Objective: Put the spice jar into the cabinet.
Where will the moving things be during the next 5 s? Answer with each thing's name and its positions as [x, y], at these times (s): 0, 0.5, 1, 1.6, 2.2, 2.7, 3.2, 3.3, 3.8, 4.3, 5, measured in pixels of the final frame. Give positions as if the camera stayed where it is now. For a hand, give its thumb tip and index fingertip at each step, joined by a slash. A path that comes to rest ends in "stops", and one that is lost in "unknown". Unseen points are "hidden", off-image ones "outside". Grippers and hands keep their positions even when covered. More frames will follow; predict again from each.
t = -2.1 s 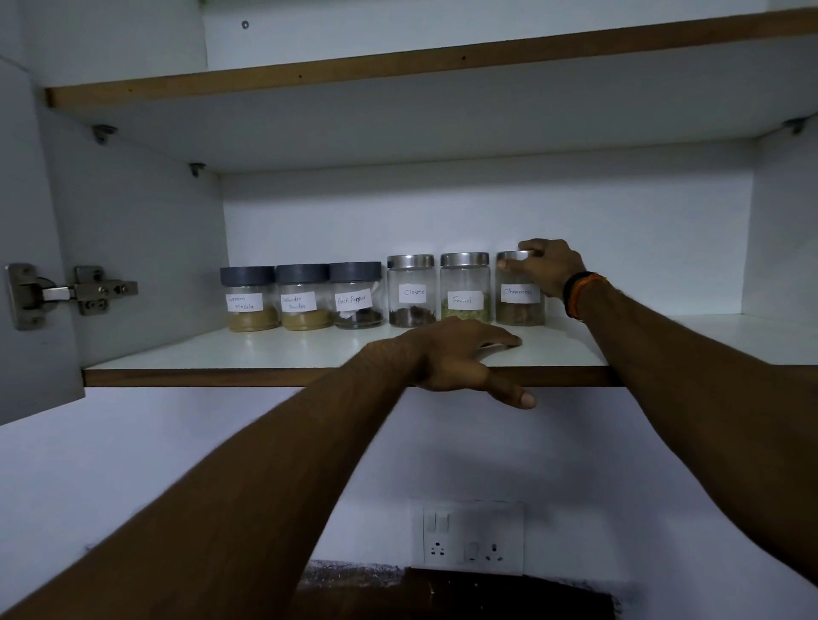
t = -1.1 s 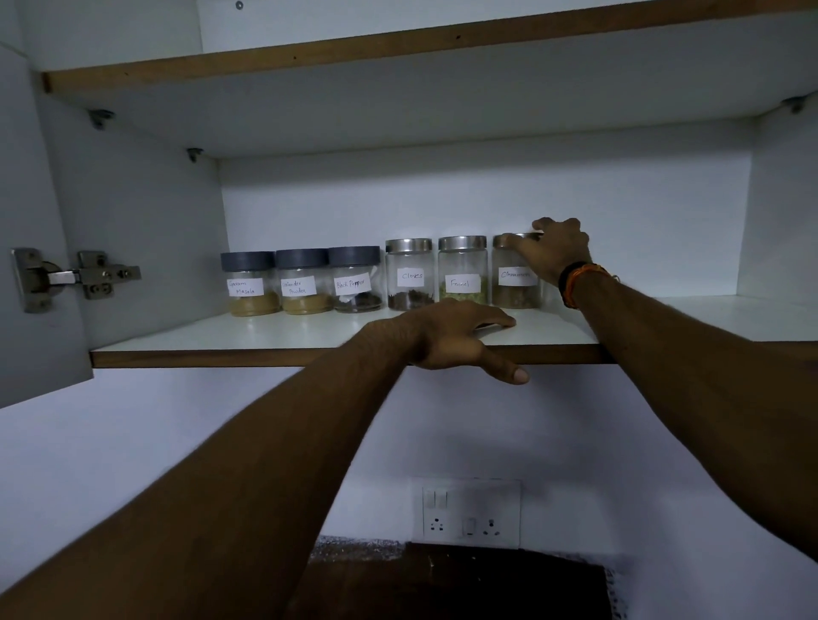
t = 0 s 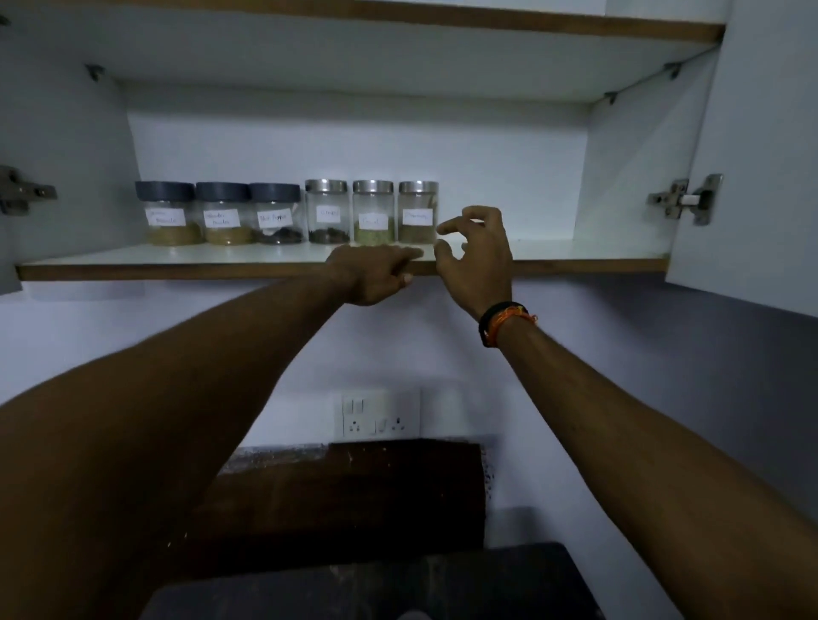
steel-lidded glass jar of cinnamon sticks: hidden outside outside outside outside outside [385, 600] [386, 587] [389, 553] [406, 482] [429, 320]
left hand: [413, 278]/[415, 246] [400, 451]/[416, 389] outside/[421, 608] outside outside outside [362, 594]/[394, 593] [363, 586]/[396, 584] [375, 573]/[388, 549] [390, 498]/[400, 477] [409, 345]/[424, 333]
right hand: [443, 246]/[440, 237] [442, 416]/[432, 413] outside outside outside outside/[417, 594] [399, 573]/[394, 515] [395, 549]/[393, 503] [395, 497]/[398, 466] [412, 429]/[415, 403] [430, 268]/[434, 267]

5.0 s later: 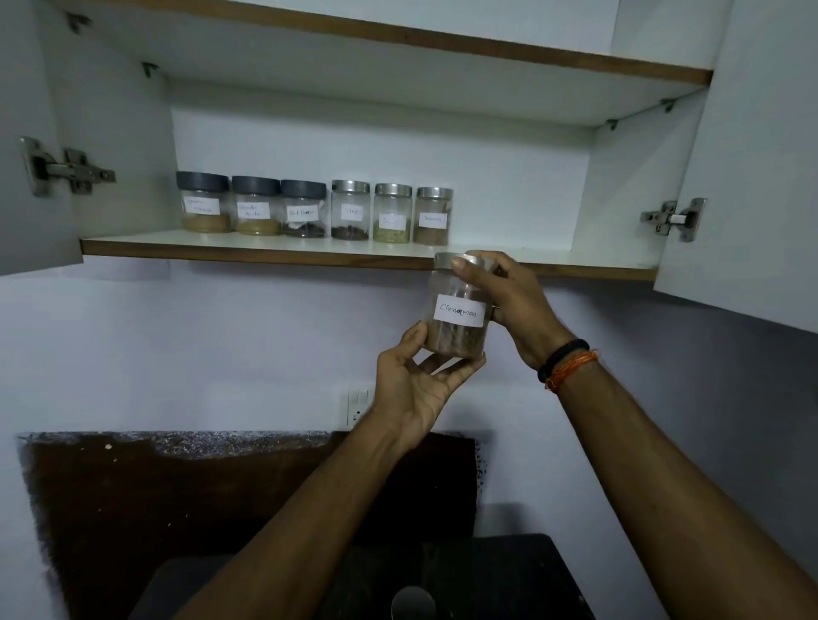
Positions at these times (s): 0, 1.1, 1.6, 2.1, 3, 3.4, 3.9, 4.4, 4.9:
steel-lidded glass jar of cinnamon sticks: [460, 306] [509, 233] [516, 216] [501, 224] [474, 222] stops
left hand: [434, 331]/[444, 323] [453, 253]/[459, 251] [470, 271]/[471, 252] [469, 276]/[477, 248] [467, 278]/[474, 250] [468, 277]/[474, 249] [469, 276]/[475, 248] [472, 277]/[471, 249] [438, 315]/[444, 256]
right hand: [458, 264]/[458, 265] [514, 193]/[528, 188] [511, 178]/[528, 174] [495, 195]/[506, 193] [469, 202]/[477, 194] [472, 201]/[477, 194] [476, 195]/[498, 181] [482, 219]/[491, 201] [489, 256]/[480, 248]

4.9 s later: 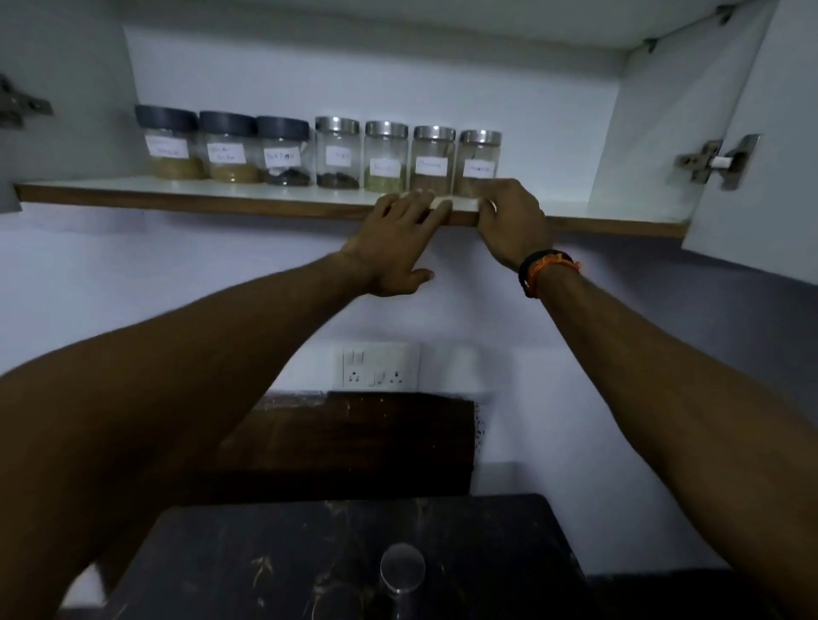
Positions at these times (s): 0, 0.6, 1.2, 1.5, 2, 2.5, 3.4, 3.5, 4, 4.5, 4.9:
jar of red chilli powder: [336, 603] [336, 603] [336, 603] outside outside [317, 611] [327, 506] [330, 499] [348, 460] [385, 360] [418, 304]
left hand: [431, 273]/[439, 204] [336, 469]/[346, 415] [294, 615]/[292, 550] outside/[277, 574] outside/[284, 611] [282, 613]/outside [309, 552]/[320, 527] [309, 544]/[323, 520] [332, 508]/[341, 478] [361, 399]/[372, 384] [399, 341]/[403, 330]
right hand: [491, 204]/[482, 195] [384, 427]/[372, 427] [317, 611]/[328, 575] outside/[333, 581] outside/[333, 608] outside/[295, 571] [329, 476]/[324, 449] [334, 461]/[326, 443] [351, 419]/[343, 403] [391, 317]/[386, 307] [415, 259]/[421, 245]

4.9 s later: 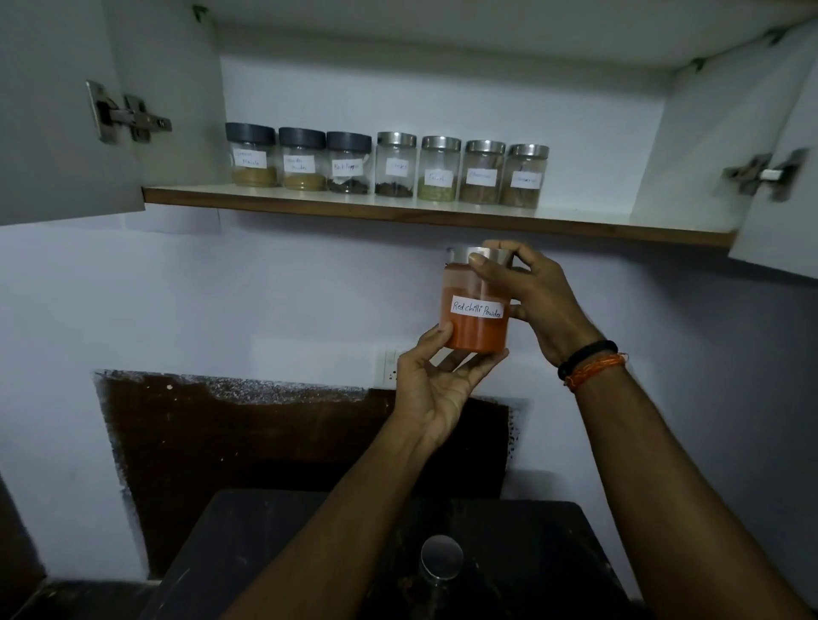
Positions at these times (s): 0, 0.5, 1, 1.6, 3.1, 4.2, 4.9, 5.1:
jar of red chilli powder: [476, 300] [546, 233] [603, 172] [617, 167] [565, 183] stops
left hand: [463, 330]/[461, 324] [527, 264]/[524, 256] [566, 196]/[564, 194] [585, 225]/[569, 216] [581, 225]/[575, 212] [583, 227]/[575, 211] [545, 265]/[556, 222] [520, 308]/[541, 261]
right hand: [480, 258]/[483, 247] [548, 185]/[556, 178] [609, 127]/[615, 126] [620, 131]/[632, 127] [564, 159]/[576, 152] [609, 155]/[601, 155] [589, 241]/[578, 239] [541, 321]/[529, 319]

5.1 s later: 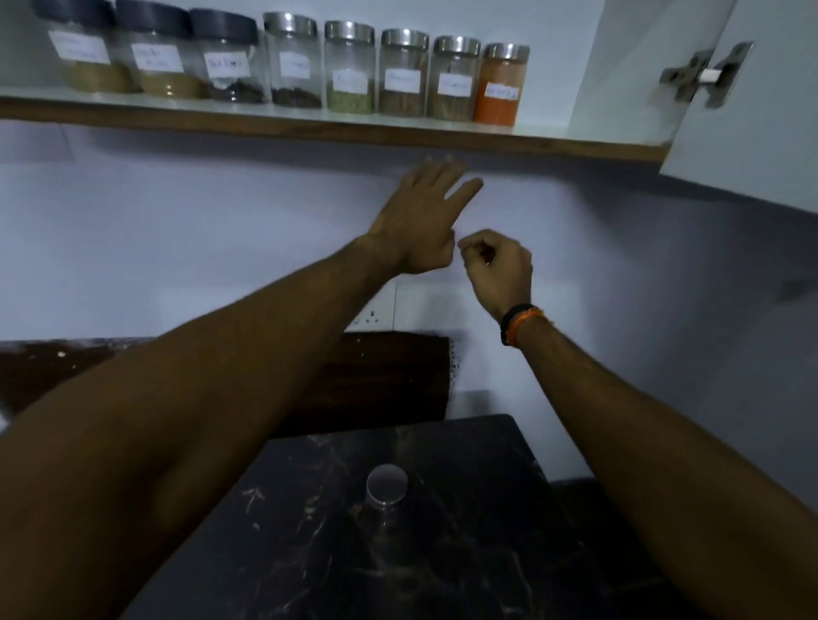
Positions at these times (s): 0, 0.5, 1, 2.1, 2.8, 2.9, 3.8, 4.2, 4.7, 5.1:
steel-lidded glass jar of black pepper: [386, 499] [386, 499] [383, 498] [373, 487] [393, 414] [399, 407] [520, 195] [593, 62] [640, 22] outside
left hand: [449, 239]/[471, 183] [381, 455]/[387, 439] [354, 521]/[360, 508] [346, 497]/[357, 498] [377, 433]/[385, 415] [391, 435]/[388, 406] [489, 236]/[471, 199] [543, 129]/[529, 86] [583, 93]/[565, 47] [603, 59]/[587, 9]
right hand: [473, 252]/[460, 251] [397, 448]/[396, 453] [381, 514]/[401, 482] [372, 503]/[372, 456] [414, 396]/[416, 370] [419, 383]/[420, 360] [545, 177]/[522, 161] [610, 54]/[583, 41] [652, 10]/[620, 6] outside

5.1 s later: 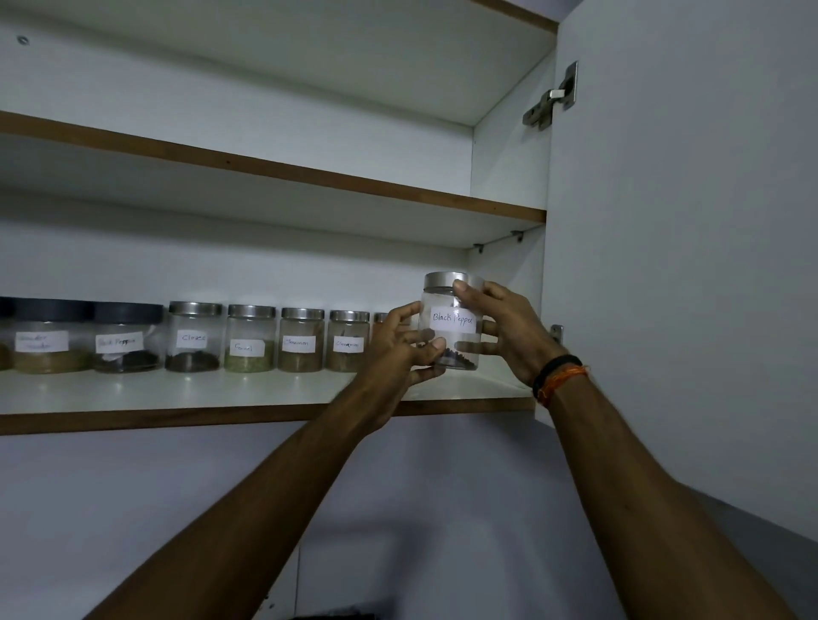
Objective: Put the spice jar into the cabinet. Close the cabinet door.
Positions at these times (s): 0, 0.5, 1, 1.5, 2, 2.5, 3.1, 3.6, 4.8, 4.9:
steel-lidded glass jar of black pepper: [451, 321] [453, 329] [444, 345] [433, 344] [425, 342] [425, 342] [438, 341] [438, 341] hidden hidden
left hand: [444, 345]/[427, 309] [449, 380]/[433, 363] [451, 407]/[444, 381] [451, 405]/[445, 380] [450, 405]/[444, 380] [450, 404]/[444, 381] [441, 405]/[423, 389] [385, 450]/[391, 390] unknown
right hand: [457, 284]/[453, 286] [451, 309]/[461, 303] [444, 325]/[452, 318] [436, 325]/[444, 314] [431, 326]/[440, 315] [434, 324]/[446, 312] [439, 337]/[445, 330] [408, 356]/[405, 339] unknown

